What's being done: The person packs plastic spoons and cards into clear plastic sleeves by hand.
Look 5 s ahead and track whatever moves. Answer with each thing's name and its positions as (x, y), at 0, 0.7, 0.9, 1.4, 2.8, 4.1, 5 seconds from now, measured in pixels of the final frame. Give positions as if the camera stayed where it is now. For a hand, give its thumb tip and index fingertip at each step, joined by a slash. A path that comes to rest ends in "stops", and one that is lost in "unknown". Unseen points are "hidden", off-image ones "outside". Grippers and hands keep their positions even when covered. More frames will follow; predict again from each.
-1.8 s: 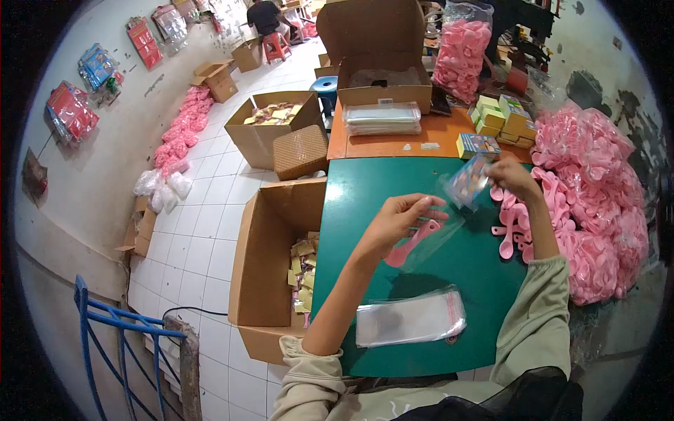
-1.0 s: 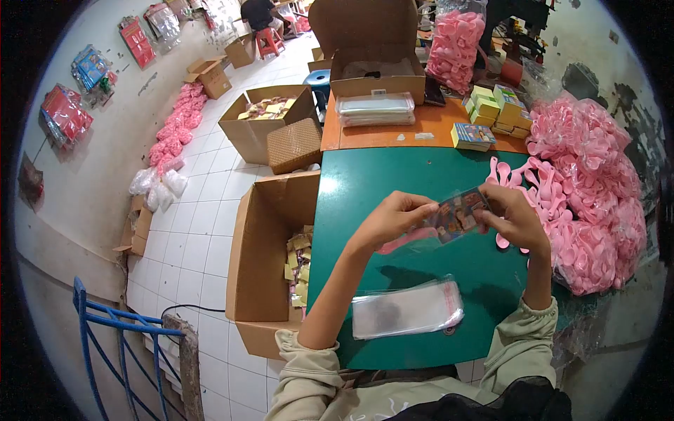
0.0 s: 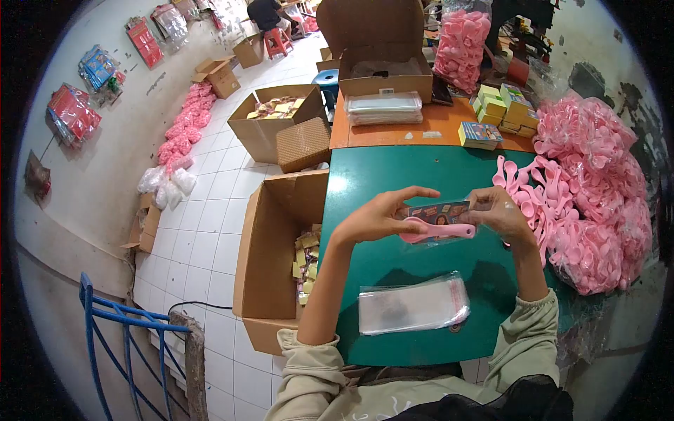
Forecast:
pink plastic spoon: (437, 230) (428, 231) (426, 231) (421, 231) (424, 246) (431, 242) hidden
printed card with yellow back: (438, 218) (413, 201) (413, 201) (411, 206) (412, 220) (416, 219) (272, 227)
clear plastic sleeve: (442, 223) (415, 215) (415, 215) (410, 218) (414, 230) (418, 224) (274, 229)
left hand: (427, 230)/(434, 195) (405, 239)/(403, 221) (406, 240)/(404, 222) (401, 237)/(397, 216) (404, 251)/(416, 246) (411, 248)/(405, 241) (275, 240)/(269, 227)
right hand: (463, 221)/(469, 218) (424, 254)/(424, 243) (420, 257)/(421, 248) (426, 276)/(431, 266) (614, 228)/(614, 221) (437, 235)/(443, 232) (644, 239)/(646, 234)

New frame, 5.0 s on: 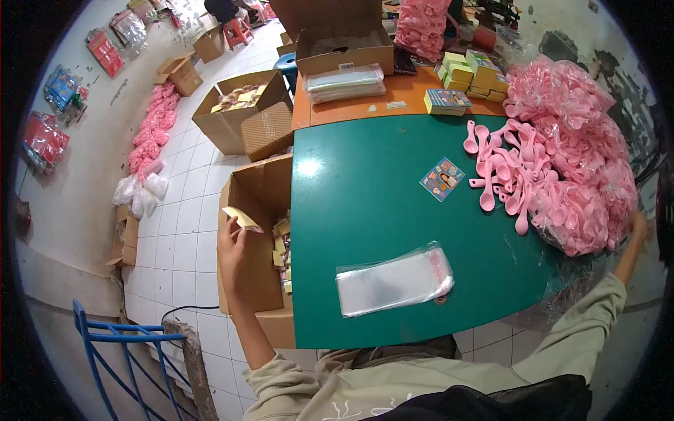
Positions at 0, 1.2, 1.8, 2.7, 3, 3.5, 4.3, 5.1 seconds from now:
pink plastic spoon: (488, 186) (485, 221) (434, 208) (400, 234) (380, 259) (381, 259) (377, 259) (379, 270)
printed card with yellow back: (442, 179) (442, 179) (442, 179) (442, 179) (436, 181) (435, 185) (435, 205) (409, 244)
clear plastic sleeve: hidden (406, 248) (400, 247) (404, 232) (392, 231) (394, 237) (391, 240) (394, 259)
left hand: (246, 231)/(239, 218) (408, 236)/(404, 231) (403, 226)/(401, 216) (396, 217)/(408, 230) (380, 205)/(397, 214) (390, 212)/(401, 215) (393, 214)/(401, 217) (407, 237)/(405, 205)
right hand: (630, 199)/(631, 194) (470, 195)/(472, 189) (451, 189)/(459, 187) (430, 205)/(423, 208) (435, 180)/(434, 174) (442, 179)/(440, 172) (438, 205)/(446, 197) (426, 240)/(417, 230)

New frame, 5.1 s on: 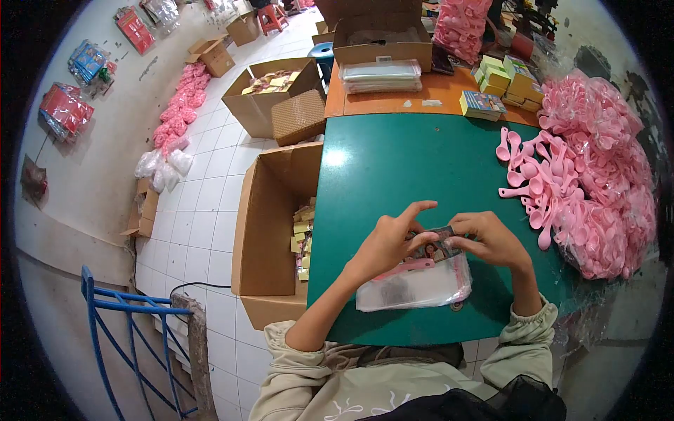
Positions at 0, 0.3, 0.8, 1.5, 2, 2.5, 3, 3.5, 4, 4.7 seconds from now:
pink plastic spoon: (402, 268) (403, 268) (404, 268) (407, 272) (428, 238) (451, 196) (445, 208) (439, 217) (433, 228) (438, 214)
printed card with yellow back: (434, 245) (436, 243) (437, 245) (436, 250) (433, 224) (447, 186) (433, 184) (432, 192) (428, 198) (426, 188)
clear plastic sleeve: (418, 259) (420, 257) (421, 258) (423, 261) (440, 229) (458, 198) (435, 200) (434, 204) (427, 210) (429, 208)
left hand: (434, 237)/(435, 205) (432, 236)/(433, 207) (434, 238)/(435, 216) (435, 244)/(437, 218) (410, 234)/(405, 189) (410, 217)/(393, 176) (418, 231)/(406, 196) (419, 232)/(399, 190) (412, 229)/(396, 191) (418, 222)/(426, 212)
right hand: (452, 243)/(444, 231) (457, 233)/(447, 230) (456, 235)/(447, 235) (452, 249)/(446, 246) (458, 228)/(464, 224) (463, 204)/(467, 197) (440, 252)/(440, 237) (434, 261)/(436, 250) (430, 274)/(435, 266) (487, 239)/(494, 206)

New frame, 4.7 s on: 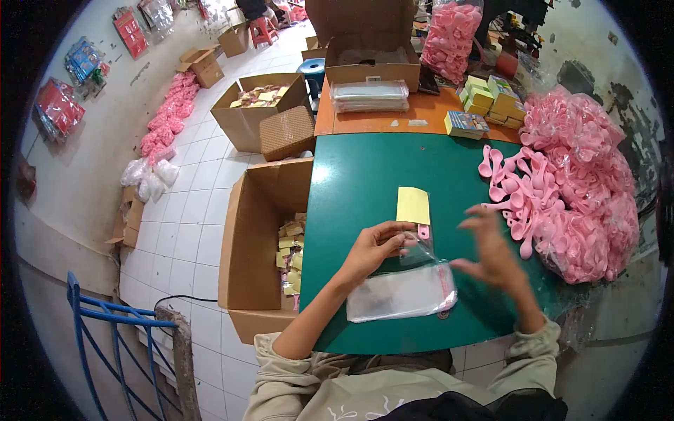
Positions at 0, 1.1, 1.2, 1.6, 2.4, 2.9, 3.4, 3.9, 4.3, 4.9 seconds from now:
pink plastic spoon: (423, 229) (422, 232) (421, 232) (372, 219) hidden hidden hidden hidden hidden hidden
printed card with yellow back: (413, 205) (407, 203) (407, 203) (364, 189) hidden hidden hidden hidden hidden hidden
clear plastic sleeve: (415, 223) (409, 209) (409, 209) (364, 196) hidden hidden hidden hidden hidden hidden
pink plastic spoon: (501, 205) (501, 205) (501, 205) (501, 205) (466, 213) (447, 227) (433, 242) (415, 215) (384, 199) (397, 216)
printed card with yellow back: hidden hidden hidden hidden hidden hidden hidden hidden (467, 121) (454, 182)
clear plastic sleeve: hidden hidden hidden hidden (426, 252) (419, 251) (429, 244) (430, 195) (401, 175) (411, 207)
left hand: (405, 237)/(412, 227) (400, 234)/(393, 230) (399, 235)/(393, 229) (351, 220)/(347, 199) (417, 257)/(415, 249) (418, 241)/(415, 229) (426, 235)/(426, 224) (427, 176)/(437, 187) (393, 156)/(405, 164) (419, 180)/(424, 192)
right hand: (470, 251)/(476, 220) (427, 225)/(431, 224) (426, 225)/(429, 222) (454, 217)/(449, 205) (483, 201)/(488, 192) (472, 211)/(476, 202) (454, 214)/(458, 208) (472, 164)/(451, 162) (483, 119)/(489, 125) (471, 175)/(470, 168)

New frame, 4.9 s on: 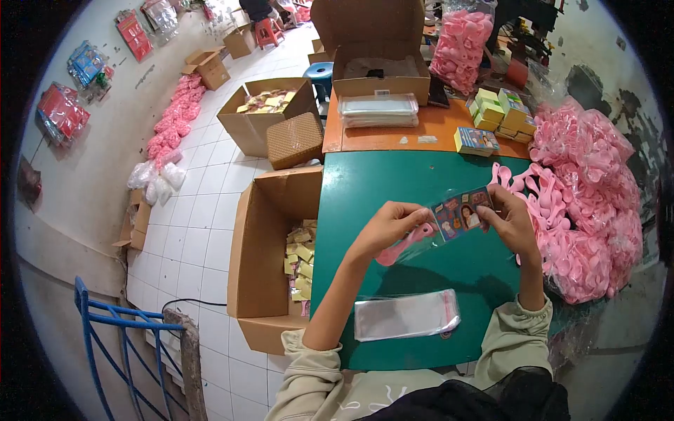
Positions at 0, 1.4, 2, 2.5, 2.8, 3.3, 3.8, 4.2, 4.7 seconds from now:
pink plastic spoon: (404, 244) (434, 263) (426, 234) (422, 235) (420, 240) (416, 249) (425, 253) (429, 251) (430, 254)
printed card with yellow back: (462, 213) (434, 248) (414, 208) (411, 208) (409, 213) (409, 223) (412, 227) stops
clear plastic sleeve: (419, 237) (440, 254) (414, 229) (411, 228) (408, 229) (409, 235) (414, 245) stops
left hand: (428, 211)/(432, 221) (414, 259)/(410, 221) (398, 260)/(400, 245) (393, 256)/(391, 237) (396, 252)/(390, 235) (398, 257)/(403, 239) (406, 261)/(416, 260) (409, 267)/(414, 259) (408, 265)/(405, 260)
right hand: (480, 207)/(479, 200) (458, 250)/(464, 249) (420, 271)/(418, 259) (408, 268)/(410, 260) (408, 268)/(410, 259) (444, 281)/(448, 271) (572, 235)/(570, 228) (440, 266)/(439, 256) (438, 256)/(438, 254)

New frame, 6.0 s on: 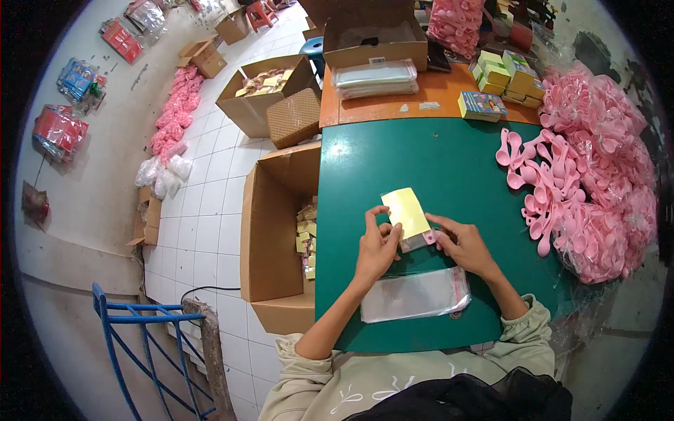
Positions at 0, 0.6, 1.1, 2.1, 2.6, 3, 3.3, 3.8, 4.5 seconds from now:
printed card with yellow back: (405, 213) (278, 246) hidden hidden hidden hidden hidden hidden hidden
clear plastic sleeve: (409, 219) (281, 250) hidden hidden hidden hidden hidden hidden hidden
pink plastic spoon: hidden hidden hidden (472, 247) (466, 241) (464, 241) (458, 247) (460, 213) (384, 196)
clear plastic sleeve: hidden hidden hidden (426, 273) (425, 263) (422, 264) (421, 267) (437, 239) (405, 169)
left hand: (401, 229)/(387, 214) (272, 260)/(263, 248) (418, 276)/(414, 253) (426, 253)/(422, 248) (431, 255)/(425, 234) (430, 255)/(426, 236) (429, 255)/(427, 235) (440, 212)/(447, 221) (391, 144)/(409, 149)
right hand: (441, 236)/(432, 219) (632, 205)/(638, 191) (634, 200)/(637, 186) (490, 236)/(499, 228) (494, 229)/(503, 223) (490, 231)/(499, 226) (483, 235)/(492, 230) (488, 191)/(496, 188) (499, 102)/(508, 107)

